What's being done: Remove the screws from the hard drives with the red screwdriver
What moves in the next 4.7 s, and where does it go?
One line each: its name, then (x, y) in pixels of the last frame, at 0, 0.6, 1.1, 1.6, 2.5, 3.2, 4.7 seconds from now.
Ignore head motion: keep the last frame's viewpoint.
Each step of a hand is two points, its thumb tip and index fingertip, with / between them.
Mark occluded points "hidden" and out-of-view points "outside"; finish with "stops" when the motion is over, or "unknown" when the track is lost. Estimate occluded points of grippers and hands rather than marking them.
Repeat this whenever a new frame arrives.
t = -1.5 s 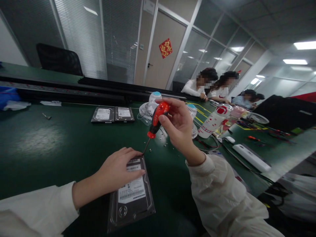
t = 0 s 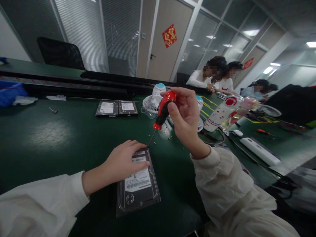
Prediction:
right hand: (170, 106)/(173, 92) (173, 106)/(170, 92) (170, 108)/(169, 91) (166, 109)/(168, 89) (166, 111)/(169, 90) (167, 109)/(168, 90) (169, 108)/(167, 87)

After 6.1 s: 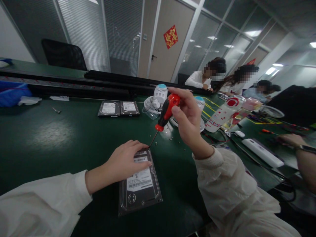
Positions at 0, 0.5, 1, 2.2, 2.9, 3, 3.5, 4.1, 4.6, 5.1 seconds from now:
right hand: (173, 109)/(170, 90) (177, 106)/(170, 86) (172, 109)/(171, 94) (167, 112)/(168, 90) (168, 112)/(169, 91) (167, 112)/(170, 90) (173, 111)/(170, 88) (169, 111)/(169, 89) (170, 112)/(176, 91) (171, 112)/(171, 94)

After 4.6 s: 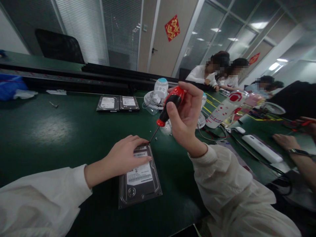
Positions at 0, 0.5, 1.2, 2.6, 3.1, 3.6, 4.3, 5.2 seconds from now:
right hand: (172, 105)/(179, 82) (173, 105)/(174, 85) (174, 104)/(177, 84) (177, 102)/(176, 80) (170, 105)/(174, 80) (173, 104)/(172, 79) (165, 106)/(171, 85) (171, 105)/(168, 83)

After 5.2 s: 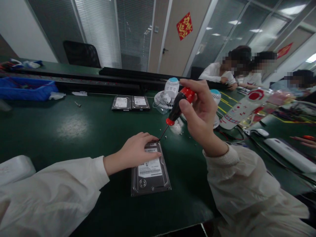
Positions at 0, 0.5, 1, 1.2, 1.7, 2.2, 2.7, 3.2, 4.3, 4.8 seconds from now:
left hand: (162, 153)/(158, 141) (161, 153)/(157, 141) (158, 149)/(158, 141) (158, 148)/(158, 141) (156, 147)/(155, 143) stops
right hand: (183, 102)/(180, 82) (186, 100)/(179, 79) (184, 101)/(179, 78) (183, 101)/(178, 83) (185, 101)/(179, 75) (180, 105)/(179, 79) (186, 99)/(182, 76) (187, 100)/(184, 76) (176, 104)/(181, 81) (181, 102)/(180, 81)

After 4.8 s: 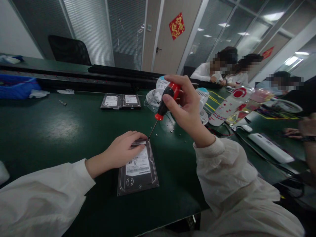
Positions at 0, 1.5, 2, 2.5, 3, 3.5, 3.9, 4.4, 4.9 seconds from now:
red and black screwdriver: (162, 110) (180, 150) (173, 156) stops
small silver screw: (157, 135) (157, 135) (157, 135) (157, 135) (157, 135) (156, 135) (156, 134) (151, 142) (150, 146)
left hand: (144, 144)/(146, 139) (143, 144)/(143, 141) (143, 144)/(143, 139) (142, 141)/(143, 140) (141, 141)/(143, 141) (141, 140)/(142, 140) (141, 140)/(142, 139) (148, 145)/(149, 140) (147, 148)/(149, 148)
right hand: (165, 98)/(164, 77) (182, 164)/(179, 159) (169, 181)/(169, 166) (158, 128)/(159, 124) (158, 133)/(157, 133) (157, 134)/(156, 135) (157, 133)/(157, 135) (152, 140)/(152, 144) (148, 147)/(148, 148)

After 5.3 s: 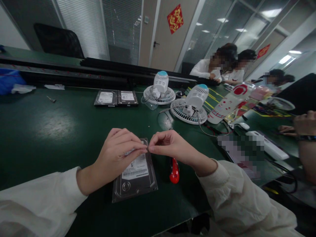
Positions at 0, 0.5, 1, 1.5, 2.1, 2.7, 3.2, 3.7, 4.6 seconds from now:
small silver screw: (148, 148) (148, 152) (153, 156) (151, 160) stops
left hand: (144, 149)/(145, 149) (145, 151)/(147, 152) (143, 149)/(147, 148) (136, 156)/(144, 162) (138, 156)/(150, 162) (138, 156)/(151, 163) stops
right hand: (148, 152)/(150, 150) (145, 153)/(148, 153) (152, 157)/(154, 157) (151, 162)/(153, 162) stops

